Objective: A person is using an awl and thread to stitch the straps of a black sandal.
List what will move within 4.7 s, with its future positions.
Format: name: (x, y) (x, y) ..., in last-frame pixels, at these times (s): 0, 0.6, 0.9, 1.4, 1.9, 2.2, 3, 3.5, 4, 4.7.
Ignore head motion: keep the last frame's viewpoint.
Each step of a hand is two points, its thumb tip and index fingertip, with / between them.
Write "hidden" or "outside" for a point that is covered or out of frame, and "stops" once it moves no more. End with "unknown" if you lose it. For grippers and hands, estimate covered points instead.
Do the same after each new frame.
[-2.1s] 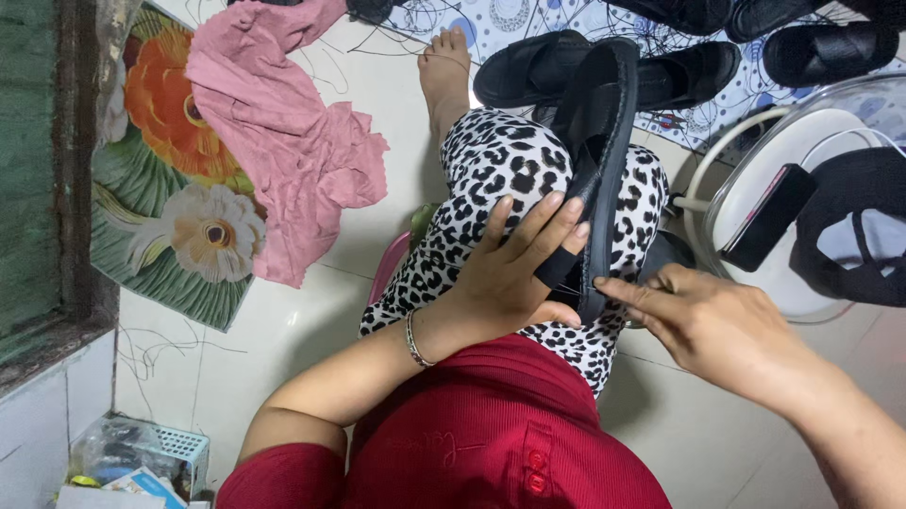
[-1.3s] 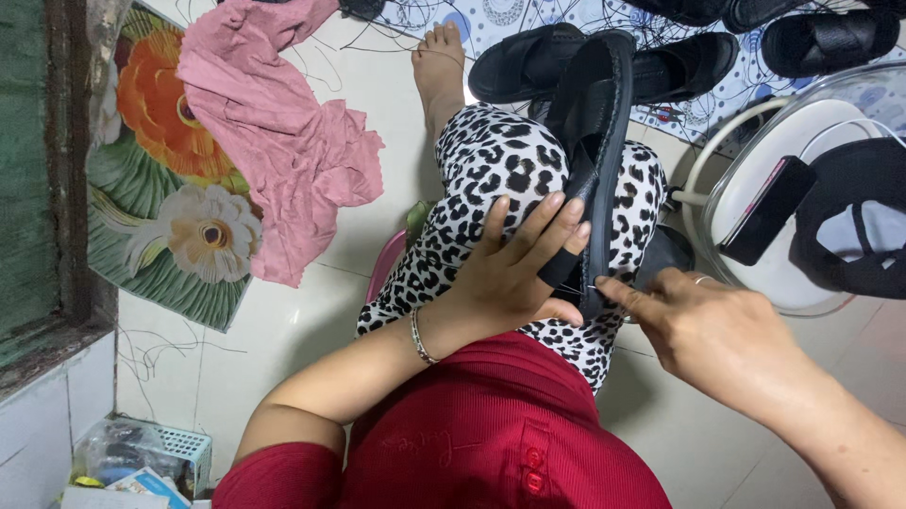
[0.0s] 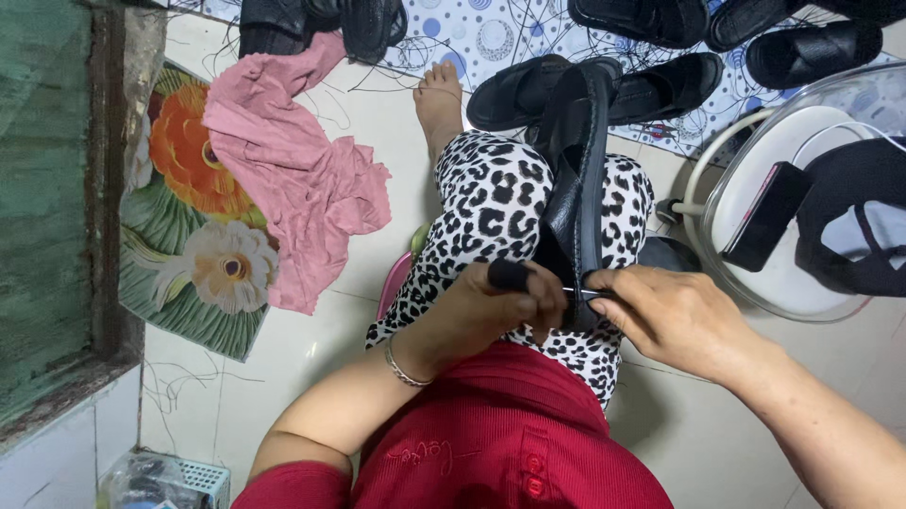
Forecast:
black cross-strap sandal: (575, 191) (583, 190) (580, 192) (571, 202) (558, 229) (558, 229) (550, 232) (539, 235) (524, 227) (554, 261)
wooden-handled stitching awl: (592, 293) (689, 316) (676, 324) (650, 340) (883, 441) (709, 326) (538, 339) (544, 355) (548, 339) (577, 346)
left hand: (539, 309)/(544, 313) (558, 294)/(564, 264) (596, 342)/(572, 252) (603, 342)/(581, 251) (459, 299)/(450, 308) (380, 289)/(351, 275) (510, 349)/(468, 350) (525, 360)/(482, 359) (521, 351)/(490, 367) (501, 350)/(480, 361)
right hand: (598, 313)/(596, 289) (701, 354)/(656, 305) (647, 318)/(637, 264) (676, 308)/(653, 328) outside (745, 310)/(759, 263) (546, 369)/(524, 326) (542, 366)/(531, 331) (541, 353)/(547, 330) (561, 358)/(576, 315)

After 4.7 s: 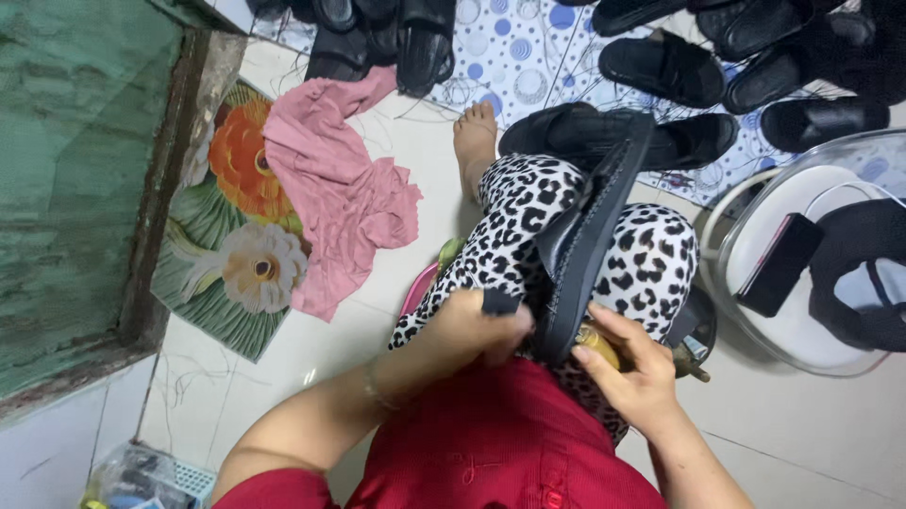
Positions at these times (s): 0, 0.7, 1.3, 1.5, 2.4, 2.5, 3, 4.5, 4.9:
black cross-strap sandal: (592, 233) (588, 242) (591, 247) (588, 242) (609, 237) (607, 228) (604, 238) (629, 243) (622, 243)
wooden-handled stitching awl: (597, 345) (606, 343) (621, 359) (617, 357) (689, 362) (702, 363) hidden (648, 380) (659, 342)
left hand: (530, 329)/(510, 339) (547, 325)/(530, 322) (527, 352)/(578, 336) (580, 382)/(565, 289) (568, 348)/(575, 282) (564, 340)/(571, 279) (581, 379)/(538, 270) (512, 292)/(514, 248) (530, 295)/(536, 264)
right hand: (581, 356)/(598, 315) (590, 358)/(597, 321) (621, 377)/(594, 328) (614, 374)/(587, 322) (669, 366)/(649, 351) (761, 383)/(729, 364) (719, 372)/(729, 346) (645, 342)/(675, 299) (633, 321)/(655, 286)

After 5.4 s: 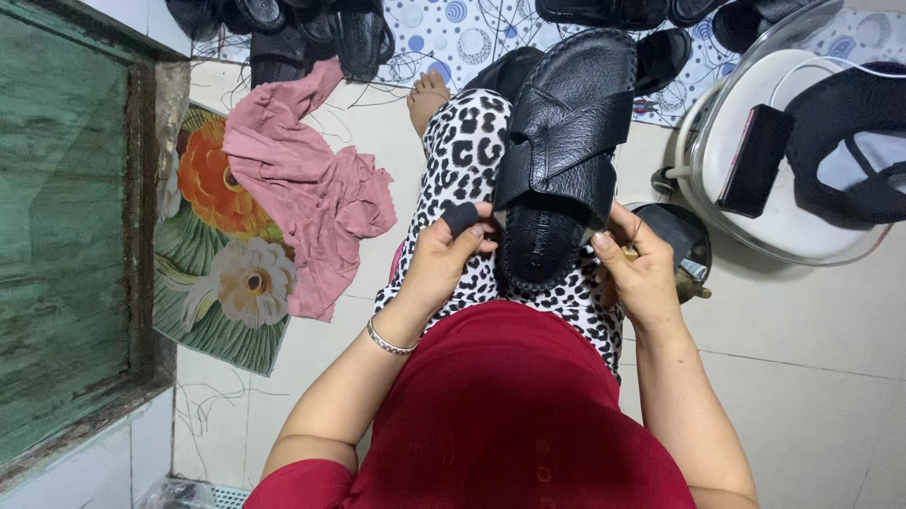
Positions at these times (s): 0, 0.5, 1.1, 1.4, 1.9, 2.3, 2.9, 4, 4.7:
black cross-strap sandal: (563, 156) (560, 153) (474, 8) outside outside (351, 170) outside outside outside
black cross-strap sandal: (503, 71) (503, 71) (503, 71) (503, 71) (503, 71) (503, 71) (503, 71) (584, 102) (660, 104)
wooden-handled stitching awl: (617, 276) (616, 265) (606, 279) (612, 273) (613, 274) (623, 266) (619, 257) hidden (767, 171)
left hand: (481, 234)/(490, 213) (520, 274)/(510, 260) (481, 217)/(470, 188) (466, 189)/(439, 157) (443, 182)/(429, 161) (382, 195)/(388, 197) (275, 41)/(254, 42) (500, 299)/(486, 259) (594, 187)/(593, 113)
right hand: (598, 240)/(607, 205) (594, 243)/(604, 213) (609, 223)/(601, 206) (616, 217)/(605, 209) (620, 217)/(609, 208) (630, 209)/(624, 197) (631, 200)/(623, 189) (628, 101)/(647, 100) (698, 154)/(757, 115)

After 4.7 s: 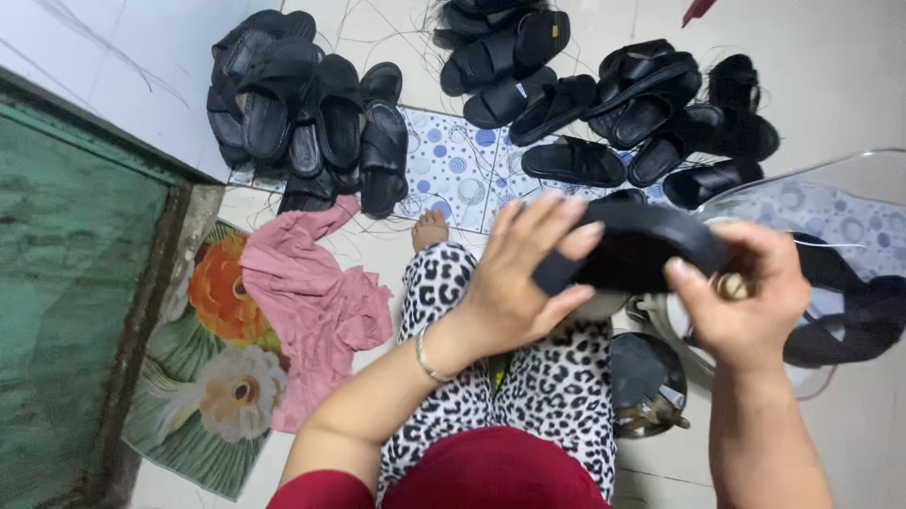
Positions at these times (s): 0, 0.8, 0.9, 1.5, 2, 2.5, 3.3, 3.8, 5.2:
black cross-strap sandal: (637, 247) (561, 288) (560, 280) (560, 280) (560, 280) (543, 314) (522, 295) (525, 293) (550, 298)
wooden-handled stitching awl: (732, 287) (606, 328) (633, 375) (634, 319) hidden hidden (584, 304) (593, 305) (604, 305)
left hand: (588, 291)/(586, 235) (492, 293)/(479, 261) (545, 312)/(525, 261) (565, 316)/(565, 316) (545, 322)/(544, 332) (210, 267)/(204, 260) (545, 328)/(542, 241) (553, 322)/(542, 242) (554, 292)/(555, 279)
right hand: (675, 267)/(720, 241) (581, 328)/(599, 286) (630, 319)/(645, 275) (603, 304)/(598, 308) (572, 283)/(593, 234) (563, 299)/(568, 253) (593, 329)/(570, 303) (603, 330)/(575, 296) (620, 333)/(585, 295)

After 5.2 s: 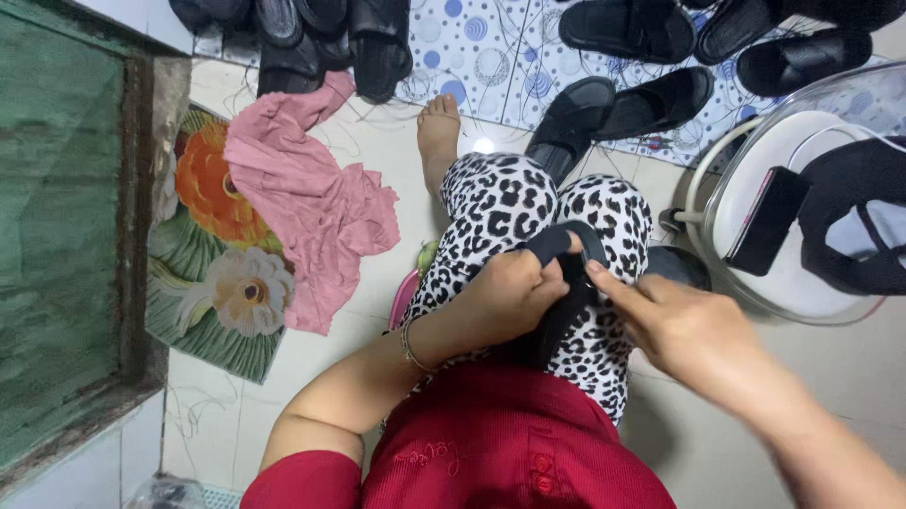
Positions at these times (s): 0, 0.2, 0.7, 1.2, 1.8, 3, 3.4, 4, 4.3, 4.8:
wooden-handled stitching awl: (616, 297) (707, 326) (622, 303) (612, 318) (892, 337) hidden (617, 289) (637, 288) (581, 274) (597, 277)
left hand: (560, 287)/(562, 268) (534, 251)/(551, 220) (536, 273)/(543, 244) (535, 298)/(555, 272) (486, 315)/(483, 314) (339, 217)/(342, 222) (540, 296)/(535, 217) (570, 310)/(571, 223) (568, 314)/(564, 234) (558, 340)/(522, 332)
right hand: (630, 330)/(596, 285) (678, 341)/(666, 268) (595, 331)/(575, 315) (558, 313)/(555, 300) (838, 263)/(827, 263) (661, 310)/(668, 239) (622, 325)/(595, 280) (659, 316)/(596, 272) (595, 299)/(584, 272) (603, 301)/(603, 277)

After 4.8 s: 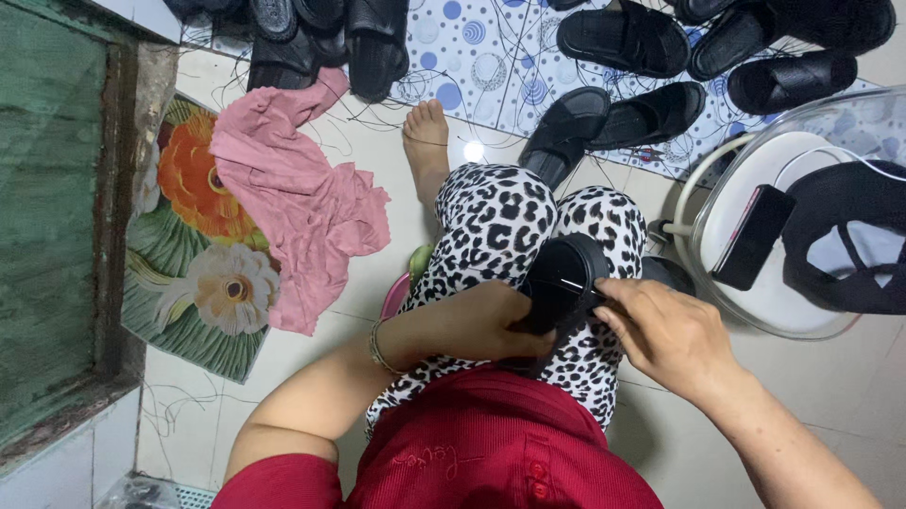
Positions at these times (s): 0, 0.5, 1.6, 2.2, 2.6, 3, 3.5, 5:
wooden-handled stitching awl: (595, 293) (629, 314) hidden hidden (635, 297) (730, 286) (614, 297) (672, 315)
left hand: (555, 356)/(519, 347) (567, 296)/(558, 298) (556, 304)/(568, 283) (590, 280)/(578, 280) (542, 121)/(573, 126) (501, 292)/(500, 276) (520, 264)/(504, 221) (548, 283)/(550, 281)
right hand: (601, 317)/(601, 292) (645, 342)/(624, 299) (562, 322)/(556, 310) (624, 304)/(636, 271) (685, 260)/(649, 306) (694, 305)/(718, 235) (626, 337)/(595, 289) (681, 344)/(644, 297)

